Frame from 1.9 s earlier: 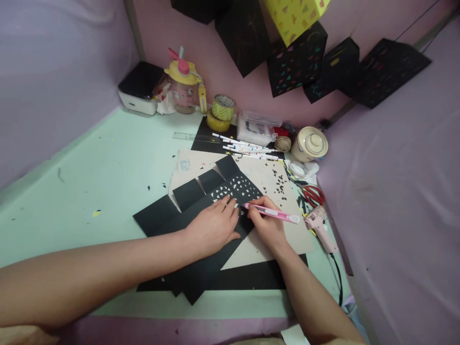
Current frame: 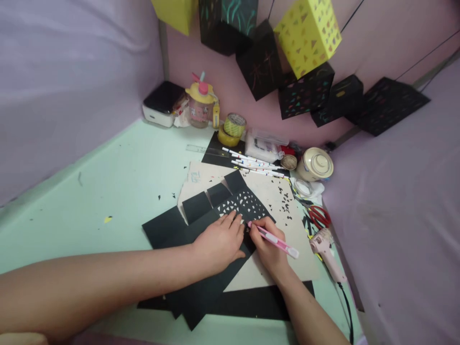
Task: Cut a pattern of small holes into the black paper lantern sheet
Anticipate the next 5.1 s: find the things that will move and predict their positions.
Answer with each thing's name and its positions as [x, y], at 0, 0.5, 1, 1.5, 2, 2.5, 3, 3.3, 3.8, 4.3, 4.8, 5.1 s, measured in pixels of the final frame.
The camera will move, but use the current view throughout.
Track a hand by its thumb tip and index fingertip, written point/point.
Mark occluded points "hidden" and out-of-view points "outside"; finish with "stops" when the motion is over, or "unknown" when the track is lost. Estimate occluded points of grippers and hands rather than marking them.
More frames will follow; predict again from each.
black paper lantern sheet with cut holes: [208, 241] [207, 241] [208, 240] [208, 238] [208, 239] [207, 235] [207, 233] [208, 233] [208, 229] stops
pink craft knife: [273, 240] [274, 248] [274, 250] [275, 250] [277, 253] [280, 238] [279, 238] [279, 241] [279, 244] stops
right hand: [252, 226]/[252, 230] [253, 229]/[250, 231] [254, 230]/[252, 234] [254, 234]/[251, 234] [255, 235]/[253, 236] [257, 228]/[257, 228] [256, 227]/[256, 227] [257, 229]/[257, 230] [257, 232]/[255, 232] [258, 232]/[253, 232] [257, 233]/[256, 236] [258, 234]/[259, 241]

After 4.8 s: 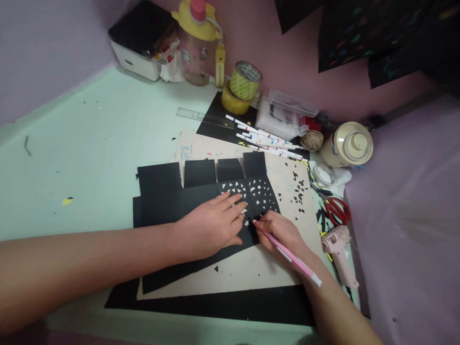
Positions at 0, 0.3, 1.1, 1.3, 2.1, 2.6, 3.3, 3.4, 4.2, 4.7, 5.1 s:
black paper lantern sheet with cut holes: [199, 216] [199, 215] [199, 214] [201, 214] [197, 223] [197, 221] [198, 232] [199, 232] [225, 263] stops
pink craft knife: [287, 253] [287, 252] [291, 249] [292, 247] [293, 233] [294, 232] [288, 241] [289, 241] [286, 234] [285, 241] [285, 244]
left hand: [241, 241]/[242, 218] [242, 241]/[243, 217] [242, 242]/[242, 217] [242, 240]/[242, 216] [242, 247]/[246, 216] [242, 247]/[245, 217] [244, 252]/[245, 217] [244, 252]/[245, 216] [243, 245]/[245, 220] [242, 233]/[247, 212] [241, 233]/[247, 211]
right hand: [258, 229]/[256, 233] [259, 231]/[259, 239] [262, 232]/[262, 242] [264, 233]/[262, 238] [264, 219]/[260, 218] [264, 221]/[260, 217] [262, 222]/[260, 222] [263, 221]/[261, 222] [259, 219]/[257, 218] [259, 221]/[257, 219] [260, 222]/[258, 222]

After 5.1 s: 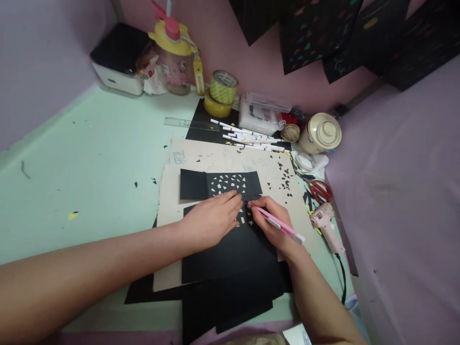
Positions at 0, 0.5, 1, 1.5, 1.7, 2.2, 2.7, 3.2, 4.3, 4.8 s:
black paper lantern sheet with cut holes: [228, 247] [230, 247] [230, 246] [230, 246] [230, 246] [230, 246] [230, 246] [231, 247] [235, 245] [246, 226]
pink craft knife: [277, 223] [273, 211] [269, 220] [271, 219] [272, 218] [272, 217] [273, 216] [276, 217] [306, 180] [301, 170]
left hand: [239, 222]/[242, 202] [239, 222]/[238, 202] [238, 222]/[237, 203] [238, 220]/[236, 203] [238, 220]/[237, 202] [238, 221]/[235, 204] [239, 221]/[235, 202] [239, 221]/[235, 203] [235, 221]/[230, 211] [245, 239]/[250, 219]
right hand: [254, 209]/[252, 210] [250, 203]/[249, 206] [248, 206]/[247, 206] [250, 205]/[250, 210] [250, 205]/[250, 210] [250, 203]/[249, 206] [250, 203]/[250, 206] [253, 202]/[251, 198] [297, 174]/[295, 166] [279, 167]/[289, 162]

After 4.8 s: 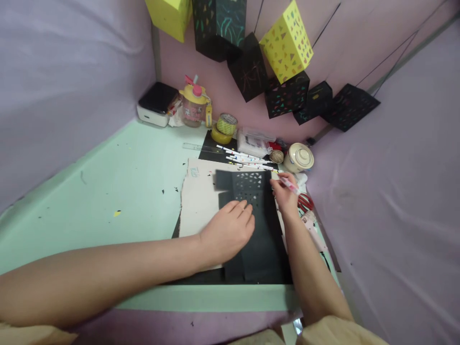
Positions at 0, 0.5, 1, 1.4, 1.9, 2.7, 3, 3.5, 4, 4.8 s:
black paper lantern sheet with cut holes: [249, 222] [236, 201] [234, 199] [234, 198] [243, 199] stops
pink craft knife: [287, 182] [309, 214] [271, 192] [257, 187] stops
white marker pen: hidden hidden hidden hidden hidden [255, 156] [272, 180] [309, 186] [304, 185] [301, 185]
left hand: [250, 231]/[253, 217] [251, 265]/[251, 230] [246, 255]/[241, 230] [248, 256]/[245, 226] [245, 193]/[241, 190] [247, 154]/[243, 155] [251, 181]/[248, 183] [231, 207]/[229, 191] [235, 220]/[226, 190] [236, 224]/[226, 189]
right hand: [271, 180]/[278, 176] [296, 202]/[296, 200] [278, 190]/[277, 179] [269, 189]/[269, 178] [252, 187]/[246, 185] [262, 183]/[258, 179] [258, 184]/[257, 178] [308, 175]/[299, 184] [306, 176]/[294, 186] [304, 176]/[292, 186]

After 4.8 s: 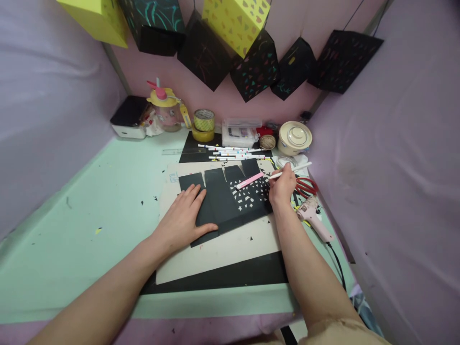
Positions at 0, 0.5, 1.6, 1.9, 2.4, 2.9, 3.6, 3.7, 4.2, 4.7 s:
pink craft knife: [249, 180] [249, 180] [247, 176] [246, 175] [275, 165] [271, 163] [265, 158] [263, 154] [219, 152] [220, 156]
white marker pen: [289, 172] [289, 171] [260, 178] [261, 181] [303, 171] [279, 176] [270, 159] [269, 158] [234, 151] [240, 200]
left hand: [218, 226]/[206, 190] [214, 231]/[209, 193] [214, 221]/[218, 202] [216, 234]/[222, 210] [211, 214]/[211, 215] [224, 210]/[223, 193] [226, 222]/[226, 204] [226, 222]/[226, 204] [226, 221]/[225, 206] [220, 208]/[217, 212]
right hand: [291, 160]/[280, 173] [290, 160]/[281, 173] [247, 175]/[241, 169] [248, 174]/[243, 169] [287, 162]/[279, 165] [279, 165]/[279, 163] [268, 159]/[270, 159] [267, 155]/[269, 156] [230, 150]/[230, 152] [227, 195]/[227, 199]

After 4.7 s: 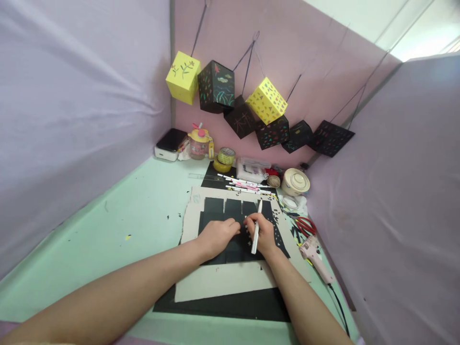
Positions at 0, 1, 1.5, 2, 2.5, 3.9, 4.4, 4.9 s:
white marker pen: [257, 227] [260, 230] [260, 231] [259, 232] [261, 233] [263, 227] [259, 231] [271, 234]
left hand: [238, 232]/[234, 236] [231, 228]/[228, 223] [232, 226]/[228, 223] [240, 229]/[233, 229] [246, 232]/[241, 227] [244, 224]/[242, 226] [237, 220]/[233, 224] [239, 229]/[231, 225]
right hand: [246, 221]/[245, 225] [254, 225]/[249, 224] [253, 226]/[248, 225] [253, 226]/[248, 226] [247, 232]/[251, 227] [248, 222]/[254, 220] [244, 227]/[249, 228] [261, 217]/[262, 221]

